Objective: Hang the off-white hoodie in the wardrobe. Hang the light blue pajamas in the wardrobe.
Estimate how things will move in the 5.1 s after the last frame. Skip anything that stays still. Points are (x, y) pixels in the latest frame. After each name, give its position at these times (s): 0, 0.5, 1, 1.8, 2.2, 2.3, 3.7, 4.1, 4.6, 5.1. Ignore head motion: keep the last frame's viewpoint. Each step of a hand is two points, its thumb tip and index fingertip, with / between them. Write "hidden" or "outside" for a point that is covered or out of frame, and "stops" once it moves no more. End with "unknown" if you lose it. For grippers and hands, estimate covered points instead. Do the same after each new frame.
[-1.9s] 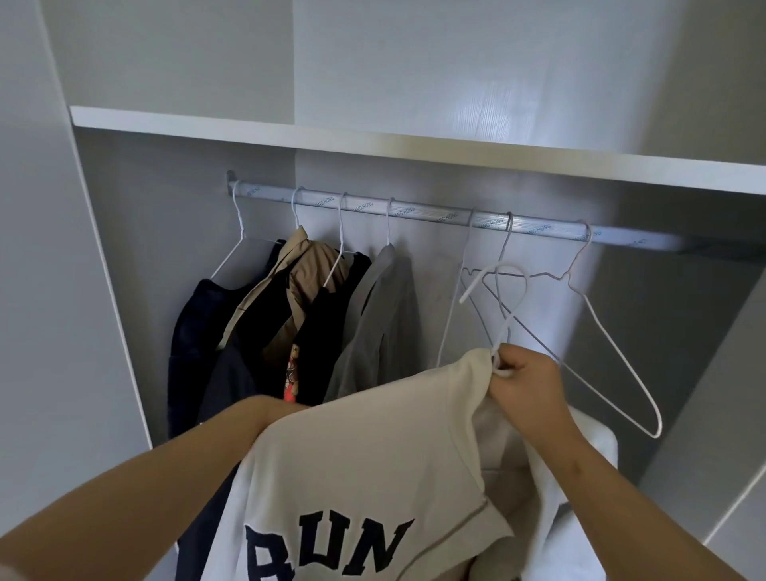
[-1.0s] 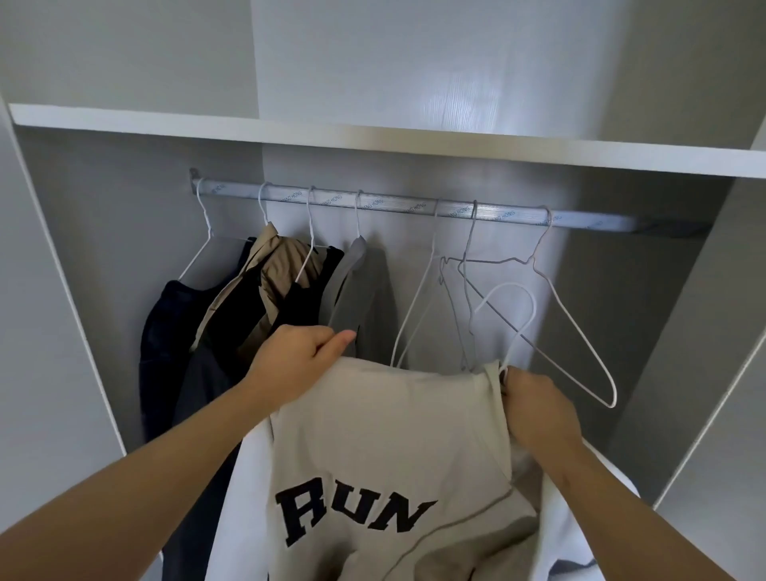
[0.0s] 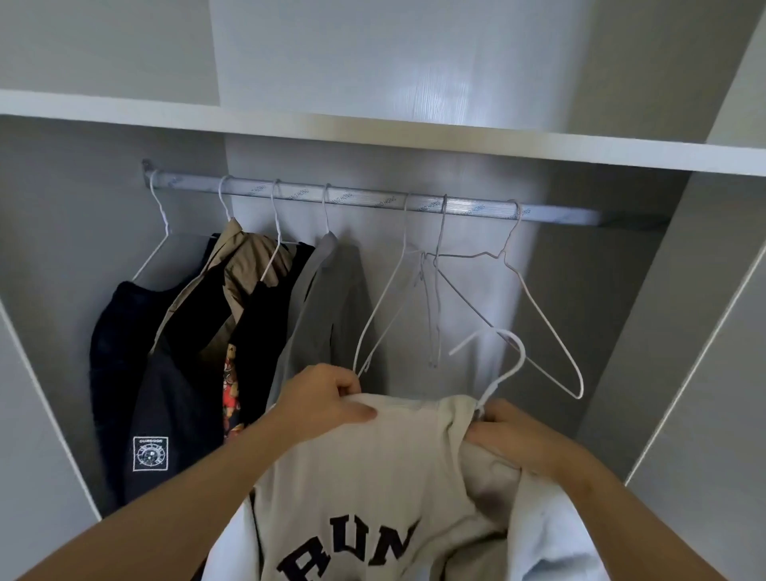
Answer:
off-white hoodie: (407, 497) (399, 512) (402, 489) (384, 391) (376, 380) (373, 387) (362, 469) (362, 559) stops
white clothes hanger: (481, 405) (442, 428) (434, 390) (394, 235) (382, 226) (377, 235) (355, 252) hidden hidden hidden
gray jacket: (323, 311) (323, 311) (321, 332) (321, 346) (314, 351) (311, 353) (328, 363) stops
left hand: (370, 411)/(349, 413) (410, 384)/(425, 381) (304, 358)/(304, 348) (323, 306)/(325, 290) (321, 305)/(328, 298) (320, 306)/(325, 305) (331, 450)/(331, 443) outside unknown
right hand: (450, 424)/(453, 436) (429, 453)/(440, 454) (427, 402)/(438, 406) (381, 271)/(390, 253) (384, 257)/(379, 249) (379, 266)/(375, 252) (366, 467)/(388, 447) unknown

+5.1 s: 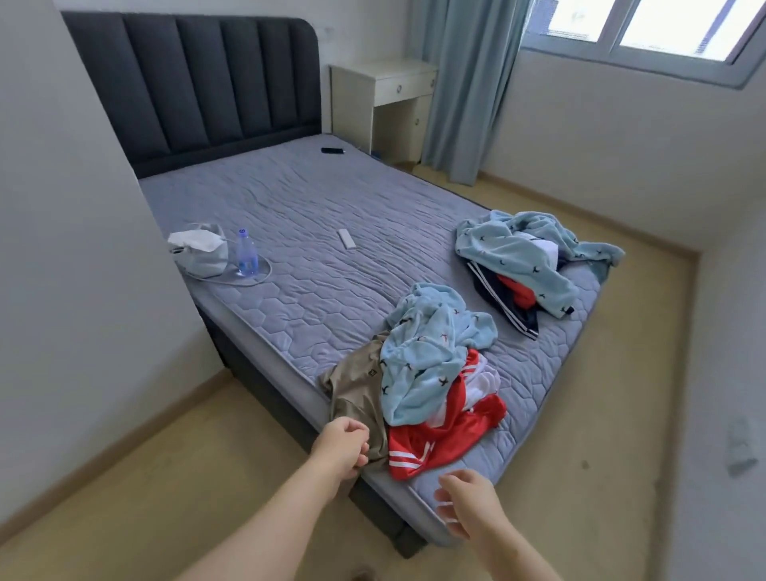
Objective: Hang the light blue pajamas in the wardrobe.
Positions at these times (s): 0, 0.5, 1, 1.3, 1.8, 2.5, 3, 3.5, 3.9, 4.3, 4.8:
light blue fleece pajama top: (429, 345) (429, 345) (435, 332) (441, 322) (455, 288) (397, 219) (369, 187) (288, 360) outside hidden hidden
left hand: (359, 431)/(369, 433) (409, 362)/(418, 361) (447, 357)/(438, 339) (430, 329)/(432, 327) (423, 236)/(432, 222) (372, 209)/(314, 191) unknown
right hand: (445, 485)/(438, 487) (477, 371)/(472, 369) (471, 358)/(467, 356) (474, 351)/(464, 349) (437, 262)/(412, 236) (413, 150)/(412, 147) (428, 75)/(422, 84) (256, 242)/(251, 256) unknown

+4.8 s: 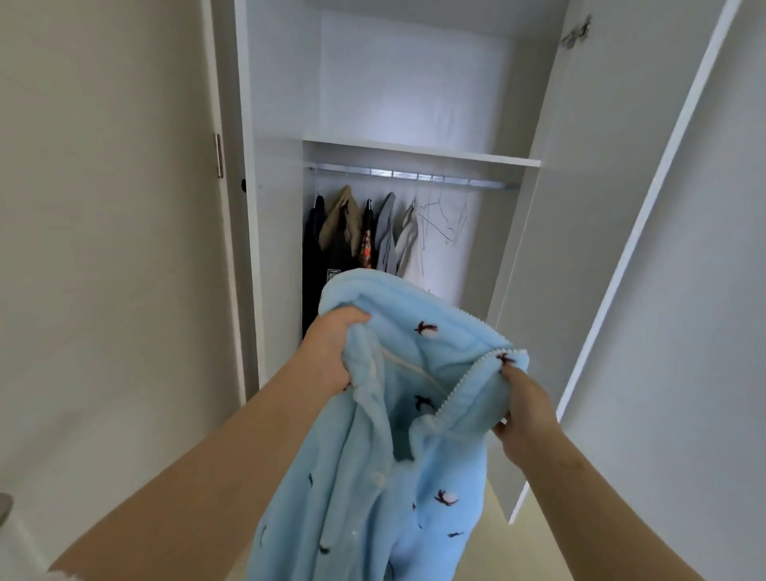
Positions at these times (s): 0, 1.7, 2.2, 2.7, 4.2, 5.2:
light blue fleece pajama top: (395, 437) (399, 239) (415, 240) (429, 242) (408, 252) (384, 279)
white clothes hanger: hidden (428, 215) (446, 216) (464, 217) (431, 222) (428, 250)
left hand: (370, 315)/(372, 321) (385, 208)/(389, 210) (403, 207)/(407, 212) (417, 207)/(419, 214) (394, 216)/(397, 220) (376, 230)/(377, 246)
right hand: (500, 363)/(500, 367) (423, 224)/(426, 221) (445, 220)/(443, 217) (464, 222)/(460, 218) (429, 233)/(429, 232) (439, 242)/(442, 250)

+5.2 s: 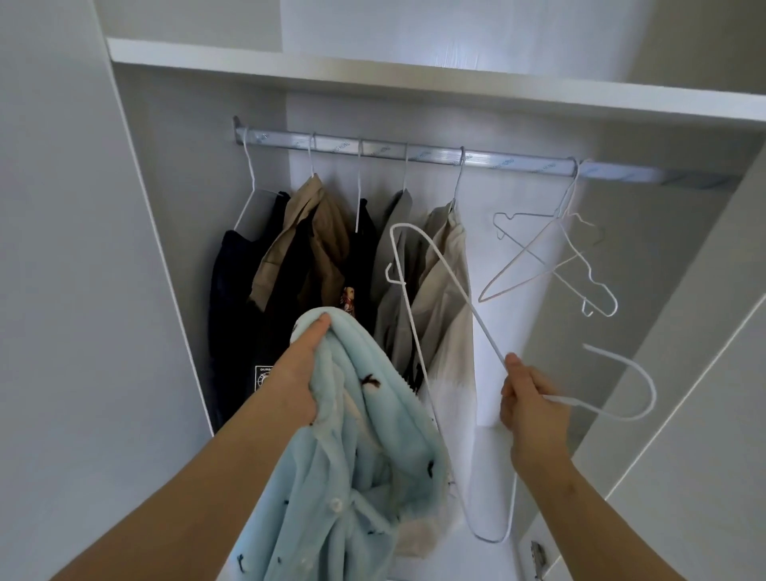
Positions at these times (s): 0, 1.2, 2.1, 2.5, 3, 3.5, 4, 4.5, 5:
light blue fleece pajama top: (341, 461) (308, 473) (365, 442) (344, 406) (325, 387) (331, 412) (339, 423) (333, 434) (344, 432)
white clothes hanger: (473, 383) (466, 450) (459, 393) (468, 271) (468, 245) (361, 296) (362, 313) (353, 334) (356, 325)
left hand: (333, 315)/(342, 344) (290, 326)/(291, 349) (434, 340)/(413, 315) (386, 233)/(365, 235) (339, 216)/(326, 206) (261, 291)/(251, 284) (295, 298)/(279, 301) (305, 285)/(274, 316) (349, 298)/(334, 297)
right hand: (507, 355)/(514, 399) (474, 397)/(520, 432) (444, 325)/(462, 353) (446, 378)/(465, 377) (411, 378)/(401, 381) (499, 309)/(447, 339) (488, 305)/(461, 326) (474, 342)/(489, 350) (470, 289)/(461, 289)

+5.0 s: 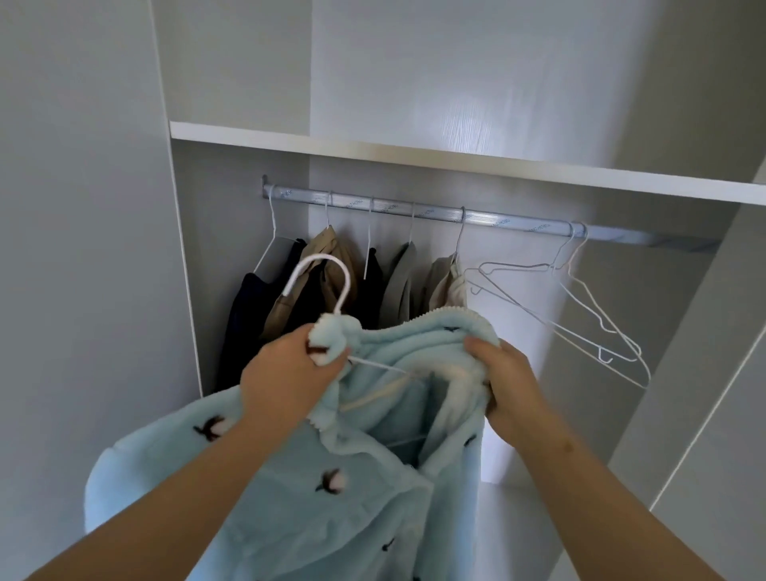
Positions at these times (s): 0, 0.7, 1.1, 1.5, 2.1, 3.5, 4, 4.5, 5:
off-white hoodie: (446, 287) (446, 287) (446, 287) (446, 287) (446, 287) (446, 287) (472, 295) (452, 277) (455, 283)
light blue fleece pajama top: (335, 467) (360, 460) (377, 458) (384, 459) (404, 472) (599, 453) (535, 355) (511, 310) (486, 322)
white clothes hanger: (353, 365) (367, 288) (395, 349) (399, 298) (413, 334) (574, 350) (536, 278) (535, 229) (499, 248)
left hand: (348, 340)/(335, 338) (375, 324)/(357, 316) (325, 293)/(312, 305) (373, 351)/(373, 330) (381, 331)/(388, 345) (513, 343)/(506, 320) (468, 305)/(459, 306) (458, 294)/(454, 266) (457, 296)/(455, 273)
right hand: (459, 337)/(451, 336) (426, 350)/(429, 349) (435, 369)/(443, 379) (453, 331)/(460, 373) (404, 379)/(422, 391) (579, 387)/(574, 388) (534, 301)/(533, 306) (530, 253)/(529, 251) (495, 274)/(491, 278)

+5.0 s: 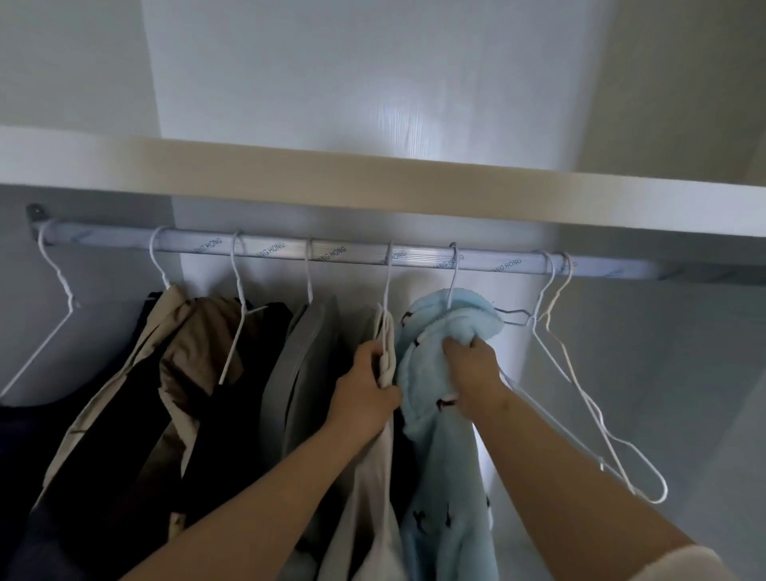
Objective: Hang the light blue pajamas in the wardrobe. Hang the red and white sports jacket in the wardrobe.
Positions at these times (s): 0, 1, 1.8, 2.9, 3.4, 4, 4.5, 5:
off-white hoodie: (369, 479) (389, 528) outside outside hidden hidden hidden hidden
light blue fleece pajama top: (445, 437) (466, 468) (485, 518) outside hidden hidden hidden hidden
white clothes hanger: (451, 297) (478, 290) (471, 299) hidden hidden hidden hidden hidden
left hand: (394, 386)/(389, 346) (377, 411)/(370, 371) (387, 491)/(373, 459) unknown
right hand: (450, 340)/(444, 342) (416, 435)/(438, 371) (454, 475)/(456, 445) unknown

